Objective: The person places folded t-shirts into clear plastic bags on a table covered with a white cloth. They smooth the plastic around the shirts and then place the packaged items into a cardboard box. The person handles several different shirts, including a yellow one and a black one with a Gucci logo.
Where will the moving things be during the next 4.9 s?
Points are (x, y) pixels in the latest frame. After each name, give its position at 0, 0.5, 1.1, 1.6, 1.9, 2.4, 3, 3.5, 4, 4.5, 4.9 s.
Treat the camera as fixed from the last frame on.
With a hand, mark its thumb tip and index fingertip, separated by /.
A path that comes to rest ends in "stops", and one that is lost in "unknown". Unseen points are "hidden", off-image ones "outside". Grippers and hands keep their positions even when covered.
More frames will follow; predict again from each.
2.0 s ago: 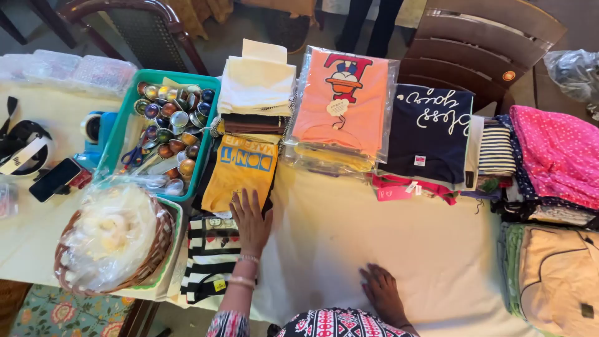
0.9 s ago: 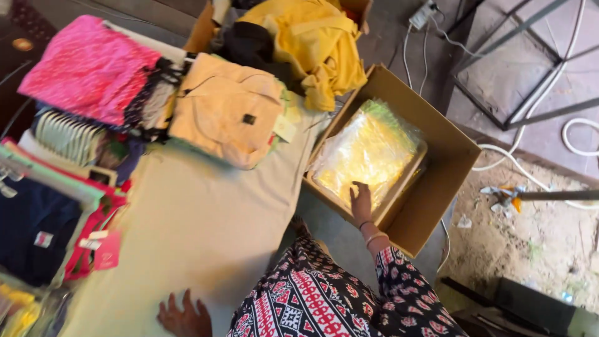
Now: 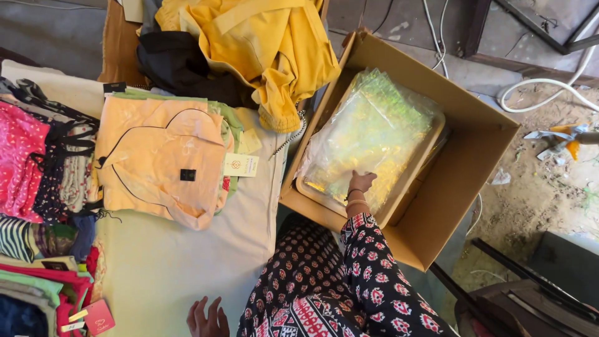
clear plastic bag: (367, 140) (365, 157) (319, 222) outside outside outside outside outside outside outside outside
left hand: (218, 308)/(218, 298) (219, 302)/(219, 292) (221, 312)/(215, 298) outside outside outside outside outside outside (179, 336)/outside (197, 335)/(168, 336)
right hand: (353, 169)/(368, 173) (402, 190)/(401, 188) (321, 224)/(317, 218) (161, 324)/(147, 327) (104, 331)/(93, 316) (146, 323)/(158, 322) (133, 304)/(135, 293) (121, 312)/(124, 306) (119, 319)/(128, 308) (147, 309)/(135, 299) (140, 317)/(135, 316)

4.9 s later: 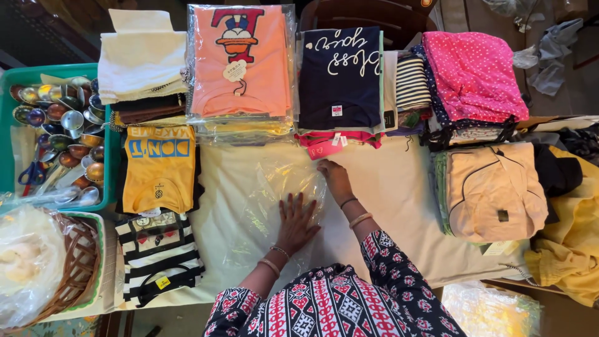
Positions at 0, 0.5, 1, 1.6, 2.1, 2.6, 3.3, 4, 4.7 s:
yellow t-shirt with blue DON'T print: (159, 169) (159, 169) (159, 169) (159, 169) (159, 169) (159, 169) (159, 169) (159, 169) (145, 162)
clear plastic bag: (279, 211) (278, 210) (282, 207) (291, 206) (296, 206) (312, 211) stops
left hand: (321, 226)/(314, 200) (319, 222)/(315, 198) (314, 220)/(309, 196) (309, 216)/(305, 194) (316, 226)/(308, 201) (323, 233)/(315, 207) (320, 254)/(322, 228) (216, 193)/(195, 178) (150, 171)/(152, 178)
right hand: (319, 169)/(320, 164) (322, 167)/(323, 164) (329, 174)/(331, 168) (327, 164)/(327, 159) (314, 185)/(315, 165) (304, 181)/(304, 164) (307, 204)/(309, 182) stops

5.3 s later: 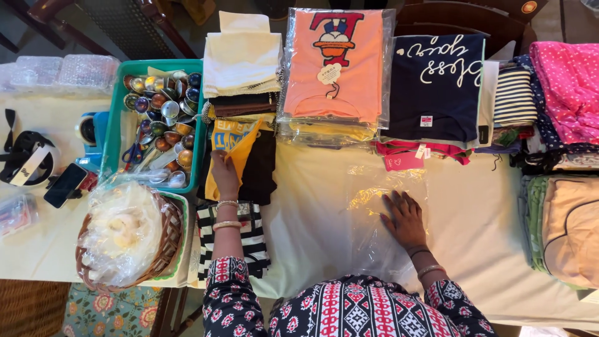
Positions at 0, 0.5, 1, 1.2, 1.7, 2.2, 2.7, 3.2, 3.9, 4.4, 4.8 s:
yellow t-shirt with blue DON'T print: (231, 150) (237, 142) (363, 217) (363, 222) (362, 222) (380, 231) (475, 261) (485, 287) (499, 290) (437, 286) (418, 266)
clear plastic bag: (387, 220) (387, 220) (387, 220) (387, 220) (387, 220) (387, 220) (395, 224) (403, 223) (407, 218) (409, 216) (419, 213)
left hand: (230, 157)/(228, 154) (239, 167)/(240, 141) (377, 244)/(381, 217) (368, 241)/(363, 223) (341, 225)/(326, 209) (372, 250)/(374, 235) (381, 260)/(382, 245) (391, 259)/(387, 255) (404, 246)/(399, 246) (412, 250)/(411, 246) (424, 262)/(431, 258)
right hand: (383, 216)/(386, 194) (384, 218)/(388, 196) (387, 218)/(388, 197) (392, 221)/(390, 204) (377, 222)/(392, 198) (382, 222)/(378, 219) (484, 251)/(477, 244) (486, 279)/(484, 275) (493, 294)/(492, 287) (429, 294)/(430, 276) (420, 276)/(418, 262)

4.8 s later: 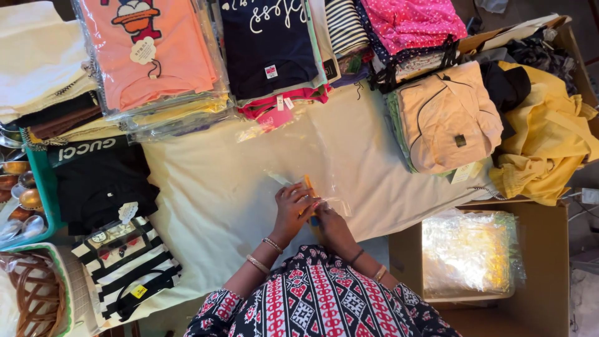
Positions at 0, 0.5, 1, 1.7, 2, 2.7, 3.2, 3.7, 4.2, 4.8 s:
yellow t-shirt with blue DON'T print: (314, 211) (292, 179) (290, 183) (287, 180) (284, 173) (283, 164) (284, 162) (295, 168) (298, 167) (292, 166)
clear plastic bag: (288, 164) (283, 170) (289, 178) (283, 177) (281, 177) (284, 174) (285, 173) (297, 177) (299, 172) (293, 166)
left hand: (313, 206)/(317, 199) (314, 210)/(315, 205) (300, 224)/(297, 204) (299, 228)/(299, 209) (288, 227)/(294, 213) (283, 235)/(293, 218) (283, 244)/(289, 231) (279, 221)/(268, 216) (283, 221)/(283, 223) (263, 215)/(260, 214)
right hand: (319, 218)/(315, 207) (291, 188)/(291, 169) (301, 181)/(293, 170) (279, 218)/(270, 197) (295, 171)/(277, 166) (286, 208)/(279, 187) (305, 216)/(305, 191) (361, 205)/(362, 211) (347, 199)/(348, 190) (341, 192)/(342, 192)

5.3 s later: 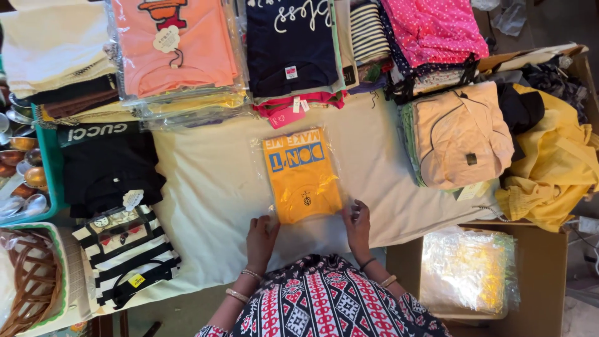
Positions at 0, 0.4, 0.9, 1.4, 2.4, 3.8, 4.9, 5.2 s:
yellow t-shirt with blue DON'T print: (302, 177) (303, 182) (301, 189) (255, 211) (177, 23) (181, 17) stops
clear plastic bag: (302, 177) (303, 182) (301, 189) (255, 211) (177, 25) (181, 19) stops
left hand: (278, 225)/(270, 221) (279, 222)/(268, 221) (274, 225)/(274, 221) (226, 235)/(222, 231) (145, 79)/(128, 65) (224, 211)/(216, 192) (340, 235)/(356, 215) (354, 237)/(369, 218)
right hand: (345, 210)/(356, 200) (341, 209)/(355, 196) (340, 216)/(341, 202) (302, 226)/(301, 206) (232, 67)/(238, 37) (298, 209)/(297, 192) (413, 246)/(423, 243) (399, 287)/(406, 300)

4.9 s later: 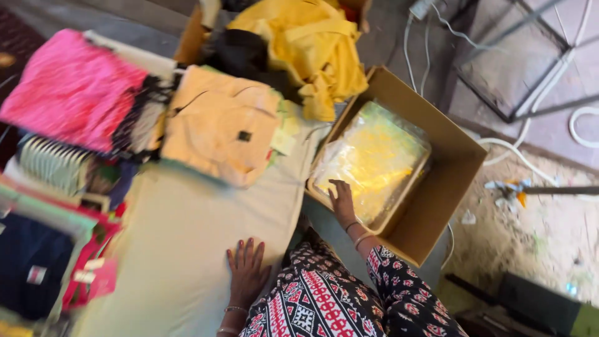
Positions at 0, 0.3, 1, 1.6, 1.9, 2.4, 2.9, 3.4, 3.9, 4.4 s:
clear plastic bag: hidden hidden (375, 161) (397, 149) (390, 131) (181, 243) (197, 266) (181, 284) outside (153, 304)
left hand: (269, 267)/(259, 242) (279, 253)/(270, 230) (283, 250)/(276, 236) (282, 257)/(274, 234) (283, 253)/(273, 231) (200, 272)/(190, 262) (191, 300)/(189, 298) (196, 308)/(178, 315) outside outside
right hand: (327, 190)/(330, 179) (376, 195)/(391, 194) (364, 174)/(367, 178) (422, 161)/(418, 161) (387, 155)/(386, 154) (222, 305)/(208, 298) (235, 243)/(230, 219) (230, 275)/(219, 271) outside (189, 283)/(182, 278)

